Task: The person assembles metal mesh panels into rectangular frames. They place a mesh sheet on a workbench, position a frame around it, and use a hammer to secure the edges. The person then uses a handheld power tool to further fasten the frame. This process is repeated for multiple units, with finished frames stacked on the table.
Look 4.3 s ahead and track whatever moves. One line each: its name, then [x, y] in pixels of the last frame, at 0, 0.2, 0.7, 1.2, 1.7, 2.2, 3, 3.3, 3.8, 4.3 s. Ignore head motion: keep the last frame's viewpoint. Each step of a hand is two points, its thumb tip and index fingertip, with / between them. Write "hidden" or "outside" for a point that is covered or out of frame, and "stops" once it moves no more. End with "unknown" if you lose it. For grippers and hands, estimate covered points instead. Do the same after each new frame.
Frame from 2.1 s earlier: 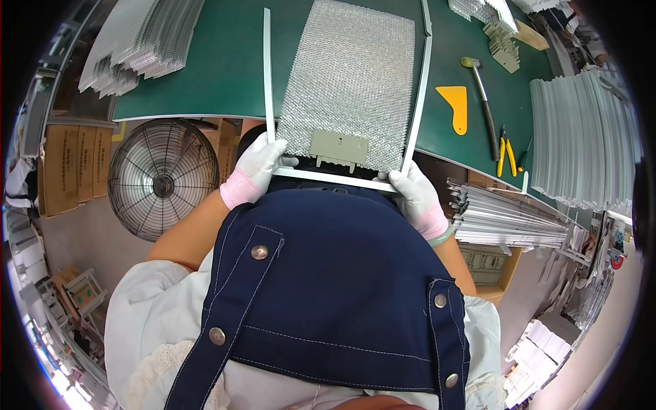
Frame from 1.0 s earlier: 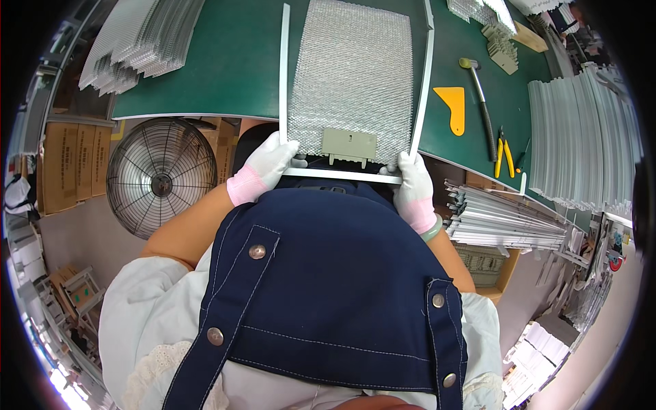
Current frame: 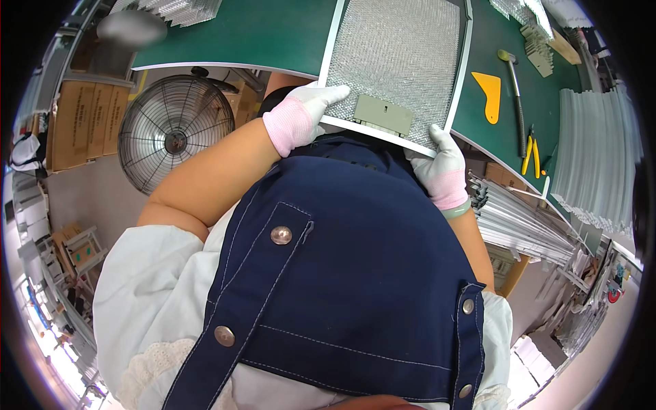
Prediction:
metal mesh panel with aluminium frame: [396, 61] [397, 58] [396, 59] [397, 59] [394, 67] [397, 67] [404, 74] [415, 60] [428, 35] [420, 32]
left hand: [348, 89]/[351, 88] [349, 85]/[360, 86] [352, 92]/[358, 101] [340, 97]/[346, 102] [349, 117]/[355, 114] [341, 92]/[345, 94] [345, 82]/[350, 89] [356, 44]/[361, 48] [356, 8]/[359, 11] [326, 10]/[338, 10]
right hand: [434, 126]/[428, 115] [435, 124]/[428, 116] [425, 124]/[413, 118] [428, 130]/[417, 126] [423, 136]/[409, 135] [444, 126]/[431, 124] [448, 130]/[435, 116] [453, 132]/[447, 119] [465, 142]/[466, 109] [485, 115]/[471, 94]

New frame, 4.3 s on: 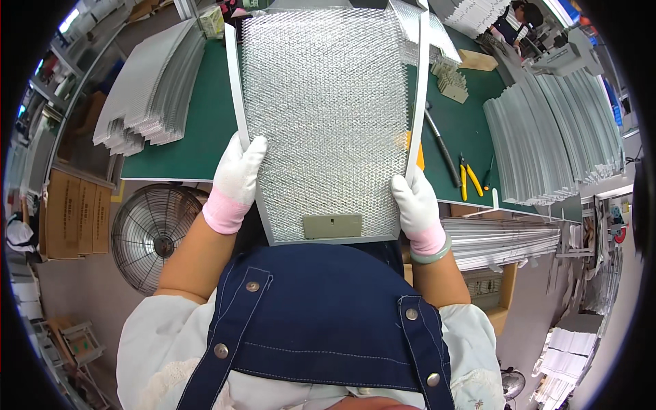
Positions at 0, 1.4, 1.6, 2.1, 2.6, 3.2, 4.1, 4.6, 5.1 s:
metal mesh panel with aluminium frame: [328, 131] [317, 191] [316, 191] [306, 196] [310, 189] [307, 190] [305, 190] [298, 189] [295, 198]
left hand: [260, 136]/[270, 130] [371, 157]/[360, 136] [375, 159]/[361, 143] [368, 166]/[357, 144] [354, 154]/[334, 140] [347, 150]/[324, 137] [326, 138]/[307, 125] [284, 126]/[272, 115] [267, 131]/[257, 123]
right hand: [395, 175]/[384, 161] [404, 151]/[421, 154] [404, 156]/[413, 153] [379, 149]/[394, 148] [387, 149]/[399, 146] [385, 147]/[409, 146] [371, 140]/[386, 143] [340, 131]/[362, 133] [327, 132]/[357, 137]

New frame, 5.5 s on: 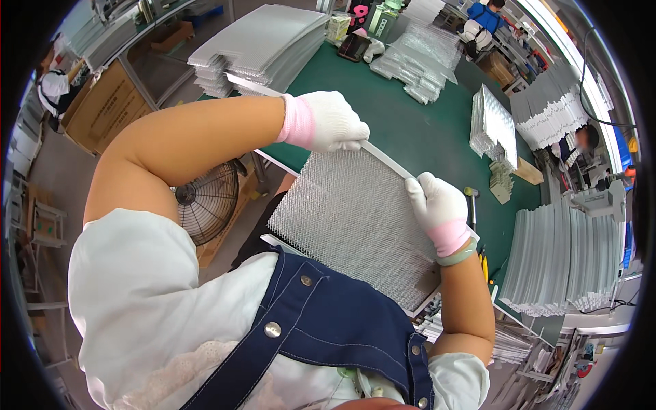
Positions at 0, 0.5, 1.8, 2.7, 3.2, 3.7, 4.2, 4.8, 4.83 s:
metal mesh panel with aluminium frame: [355, 219] [349, 218] [345, 220] [341, 221] [343, 226] [341, 222] [358, 192] [447, 131] [444, 133]
left hand: [352, 146]/[348, 138] [335, 141]/[347, 134] [368, 188]/[370, 167] [385, 185]/[372, 171] [380, 182]/[364, 170] [374, 180]/[355, 168] [350, 144]/[332, 139] [416, 119]/[427, 108] [417, 116]/[428, 105]
right hand: [408, 181]/[425, 194] [402, 182]/[413, 191] [401, 178]/[416, 183] [405, 189]/[427, 194] [433, 208]/[440, 212] [442, 207]/[458, 211] [471, 325]/[458, 301] [472, 168]/[481, 148] [469, 168]/[480, 148]

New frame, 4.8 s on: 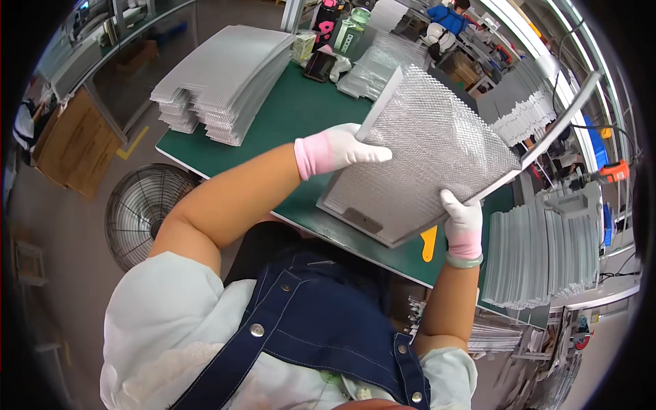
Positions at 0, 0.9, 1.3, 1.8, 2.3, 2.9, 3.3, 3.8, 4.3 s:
metal mesh panel with aluminium frame: [418, 162] [430, 170] [433, 175] [436, 175] [373, 295] [367, 287] [435, 196] [438, 180] [446, 177]
left hand: [392, 153]/[402, 136] [417, 121]/[409, 109] [434, 140]/[439, 121] [415, 173]/[421, 166] [345, 223]/[354, 216] [342, 210]/[345, 202] [349, 205]/[355, 194] [449, 146]/[454, 136] [448, 123]/[446, 118]
right hand: [444, 193]/[453, 170] [482, 204]/[489, 179] [478, 206]/[489, 183] [466, 208]/[473, 190] [400, 249]/[397, 236] [400, 247]/[397, 237] [396, 244]/[403, 228] [395, 242]/[402, 225] [511, 181]/[509, 175]

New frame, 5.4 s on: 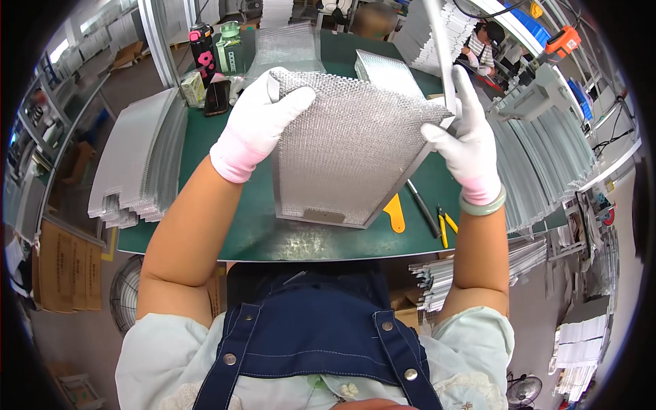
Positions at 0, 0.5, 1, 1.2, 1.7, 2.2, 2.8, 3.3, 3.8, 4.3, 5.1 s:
metal mesh panel with aluminium frame: [348, 152] [344, 152] [345, 176] [328, 213] [323, 217] [320, 217] [321, 219] [316, 225] [315, 229] [305, 128] [328, 151]
yellow-tipped hammer with black handle: [418, 200] [418, 200] [418, 200] [418, 200] [418, 200] [418, 200] [418, 200] [418, 200] [418, 200] [434, 190] [454, 177]
left hand: [308, 95]/[309, 86] [313, 91]/[314, 86] [311, 112]/[309, 104] [302, 151]/[304, 146] [296, 158]/[293, 151] [297, 163]/[279, 140] [299, 171]/[285, 146] [293, 170]/[282, 151] [286, 194]/[269, 162] [401, 183]/[427, 148] [399, 212]/[379, 198]
right hand: [424, 130]/[448, 73] [424, 118]/[417, 81] [437, 142]/[431, 95] [398, 163]/[385, 134] [363, 168]/[356, 154] [368, 170]/[365, 157] [371, 172]/[364, 158] [316, 167]/[330, 158] [316, 177]/[327, 162] [434, 201]/[433, 181] [441, 180]/[444, 169]

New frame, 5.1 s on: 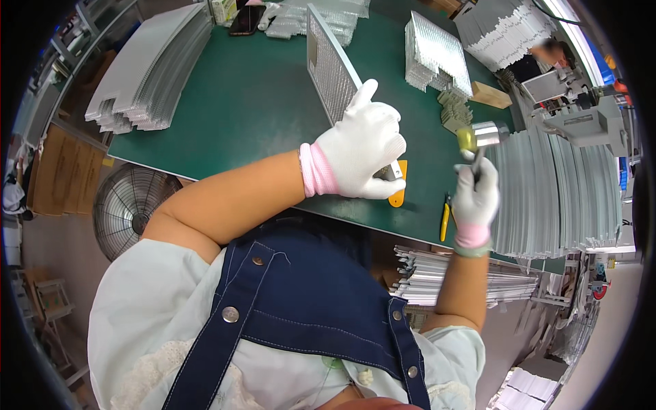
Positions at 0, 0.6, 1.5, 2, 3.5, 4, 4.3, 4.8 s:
metal mesh panel with aluminium frame: [336, 87] [339, 83] [352, 86] [359, 91] [361, 90] [302, 132] [286, 160] [461, 269]
yellow-tipped hammer with black handle: [476, 169] [460, 176] [445, 188] stops
orange power screwdriver with grey feeder: [597, 121] [597, 121] [570, 75] [530, 102] [518, 91] [531, 112] [522, 124] [509, 131]
left hand: [398, 182]/[381, 158] [400, 181]/[384, 157] [392, 180]/[409, 145] [425, 176]/[434, 158] [431, 175]/[439, 149] [361, 189]/[364, 165] [270, 97]/[254, 79] [375, 226]/[414, 187]
right hand: [460, 167]/[468, 156] [484, 179]/[479, 158] unknown

